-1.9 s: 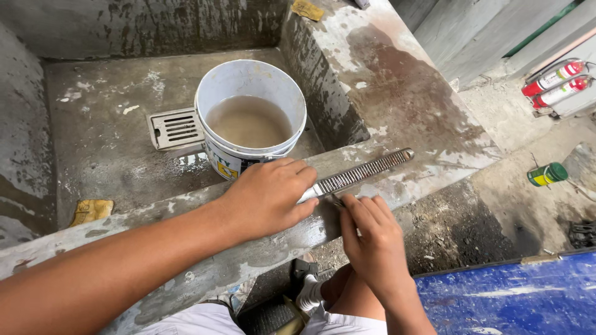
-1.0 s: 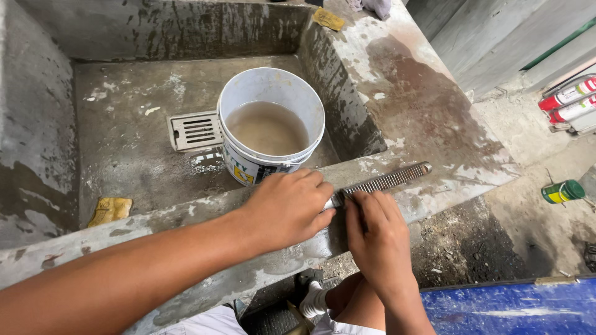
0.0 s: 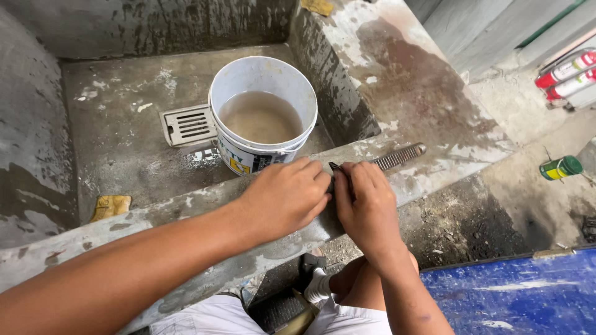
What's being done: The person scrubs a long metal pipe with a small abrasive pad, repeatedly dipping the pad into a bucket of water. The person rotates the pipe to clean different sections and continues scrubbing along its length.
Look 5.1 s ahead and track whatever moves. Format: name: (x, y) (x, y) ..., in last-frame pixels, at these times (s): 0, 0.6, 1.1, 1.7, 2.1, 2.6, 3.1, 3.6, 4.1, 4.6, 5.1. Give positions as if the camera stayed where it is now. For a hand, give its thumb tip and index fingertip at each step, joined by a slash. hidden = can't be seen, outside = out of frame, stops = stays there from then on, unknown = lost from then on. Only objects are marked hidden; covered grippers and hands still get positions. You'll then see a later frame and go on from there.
long metal pipe with toothed end: (333, 181) (339, 182) (342, 179) (318, 184) (346, 179) (341, 178) (329, 184) (344, 184) (319, 191) stops
small black abrasive pad: (337, 168) (354, 125) (344, 133) (333, 143) (362, 147) (357, 171) (351, 141) (270, 96) (260, 127) (262, 68) (257, 80)
left hand: (324, 203)/(318, 188) (320, 205)/(317, 186) (325, 203)/(324, 187) (329, 198)/(319, 176) (322, 200)/(332, 182) (323, 202)/(321, 184) (316, 203)/(338, 181) (328, 206)/(323, 192) (334, 169)/(324, 164) (260, 89)/(254, 70) (269, 94)/(253, 72)
right hand: (340, 179)/(346, 172) (353, 132)/(356, 121) (280, 139)/(276, 142) (340, 140)/(331, 143) (371, 145)/(361, 138) (355, 176)/(356, 165) (356, 139)/(355, 130) (274, 96)/(270, 92) (267, 124)/(257, 124) (278, 64)/(264, 62) (271, 81)/(266, 75)

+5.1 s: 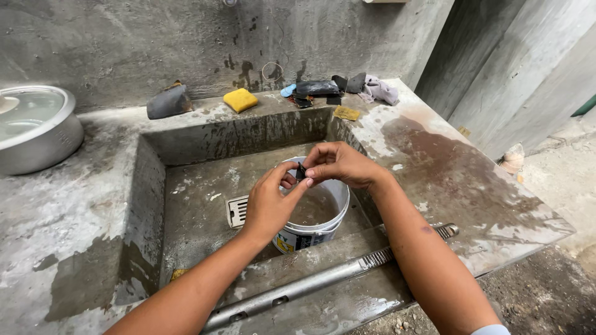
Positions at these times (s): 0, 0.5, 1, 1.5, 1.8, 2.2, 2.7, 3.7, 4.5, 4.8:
small black abrasive pad: (301, 172) (304, 169) (304, 177) (307, 177) (308, 175) (305, 171) (301, 175) (305, 175) (315, 160) (306, 166)
left hand: (310, 183)/(298, 167) (293, 175)/(294, 170) (299, 179)/(298, 179) (301, 176)/(291, 170) (303, 177)/(295, 170) (302, 176)/(300, 174) (302, 176)/(299, 173) (295, 174)/(295, 178) (307, 171)/(303, 173) (299, 170)/(297, 172)
right hand: (312, 172)/(308, 168) (318, 160)/(314, 161) (313, 173)/(305, 168) (315, 177)/(310, 175) (318, 175)/(312, 173) (313, 177)/(305, 167) (316, 173)/(304, 167) (300, 191)/(289, 171) (319, 152)/(308, 153) (316, 155)/(303, 156)

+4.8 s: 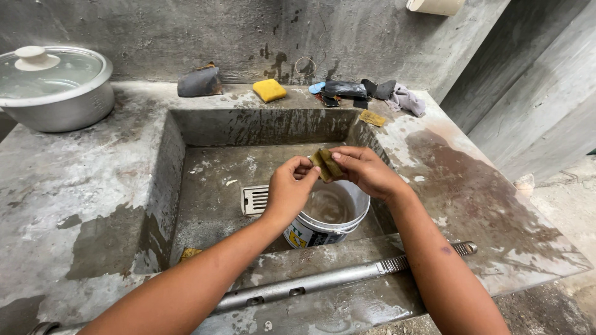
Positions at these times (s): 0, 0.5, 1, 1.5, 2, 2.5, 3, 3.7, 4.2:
small black abrasive pad: (326, 165) (315, 165) (307, 167) (307, 170) (311, 179) (308, 178) (314, 179) (331, 180) (405, 219)
left hand: (320, 168)/(317, 169) (312, 165)/(311, 164) (300, 162)/(309, 166) (299, 166)/(303, 168) (306, 173)/(309, 175) (304, 172)/(307, 175) (308, 173)/(311, 174) (325, 173)/(324, 174) (368, 281)/(366, 248)
right hand: (338, 155)/(324, 154) (338, 156)/(328, 157) (337, 158)/(334, 165) (329, 160)/(330, 177) (326, 224)/(325, 219) (315, 221)/(322, 215) (316, 219)/(313, 221) (329, 172)/(325, 169) (404, 210)/(403, 206)

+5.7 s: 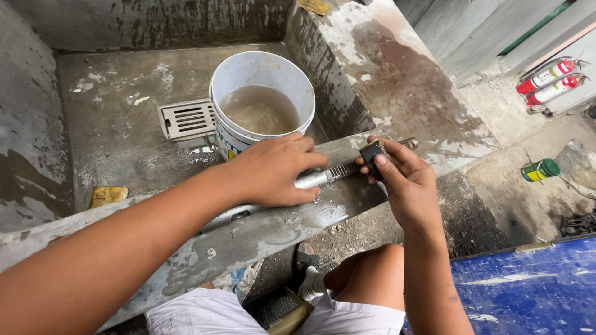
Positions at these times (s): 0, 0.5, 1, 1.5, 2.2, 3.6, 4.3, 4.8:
small black abrasive pad: (374, 158) (365, 169) (367, 185) (364, 185) (368, 183) (361, 172) (360, 176) (367, 186)
right hand: (379, 159)/(372, 141) (356, 171)/(360, 166) (354, 180)/(363, 179) (353, 178)/(362, 175) (354, 177)/(363, 178) (352, 167)/(358, 166) (349, 171)/(356, 169) (352, 174)/(357, 170)

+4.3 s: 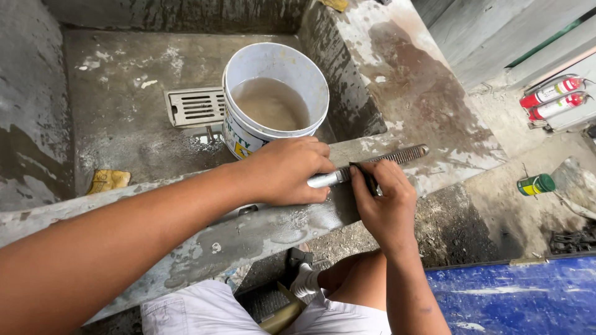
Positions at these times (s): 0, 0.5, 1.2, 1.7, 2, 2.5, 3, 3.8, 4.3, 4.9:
small black abrasive pad: (367, 179) (374, 189) (371, 187) (363, 152) (333, 100) (322, 118) (323, 109) (378, 164) (375, 186) (369, 179)
left hand: (323, 198)/(325, 180) (326, 198)/(329, 179) (324, 197)/(328, 178) (323, 193)/(324, 175) (330, 132)/(318, 130) (308, 101)/(314, 112) (311, 109)/(310, 106) (335, 187)/(325, 168) (327, 193)/(323, 172) (331, 194)/(330, 173)
right hand: (356, 173)/(363, 172) (359, 176)/(364, 173) (356, 175)/(361, 173) (349, 148)/(358, 146) (340, 95)/(333, 93) (331, 115)/(329, 102) (322, 117)/(321, 102) (374, 166)/(373, 156) (362, 180)/(366, 173) (361, 171)/(365, 166)

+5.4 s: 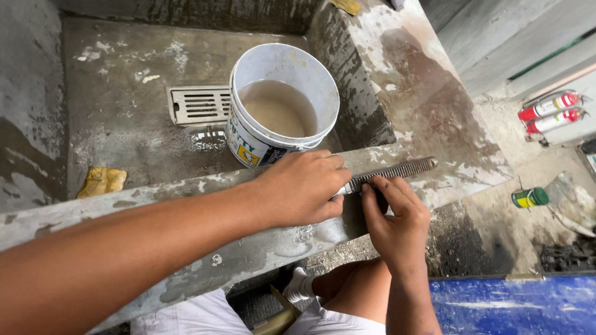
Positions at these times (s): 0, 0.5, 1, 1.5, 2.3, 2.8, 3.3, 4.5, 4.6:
long metal pipe with toothed end: (343, 189) (340, 191) (341, 189) (338, 188) (337, 188) (330, 188) (326, 190) (318, 197) (323, 196)
small black abrasive pad: (377, 195) (378, 197) (372, 189) (374, 192) (374, 196) (427, 253) hidden (356, 197) (353, 197)
left hand: (338, 203)/(336, 183) (338, 204)/(336, 185) (336, 202)/(336, 183) (336, 201)/(330, 182) (334, 201)/(333, 182) (329, 201)/(326, 184) (334, 207)/(329, 185) (314, 213)/(306, 199) (316, 214)/(308, 199)
right hand: (366, 185)/(370, 175) (366, 185)/(371, 176) (365, 183)/(371, 173) (364, 181)/(369, 170) (361, 179)/(365, 169) (437, 269)/(434, 251) (378, 330)/(380, 327) (344, 194)/(350, 186) (342, 194)/(349, 186)

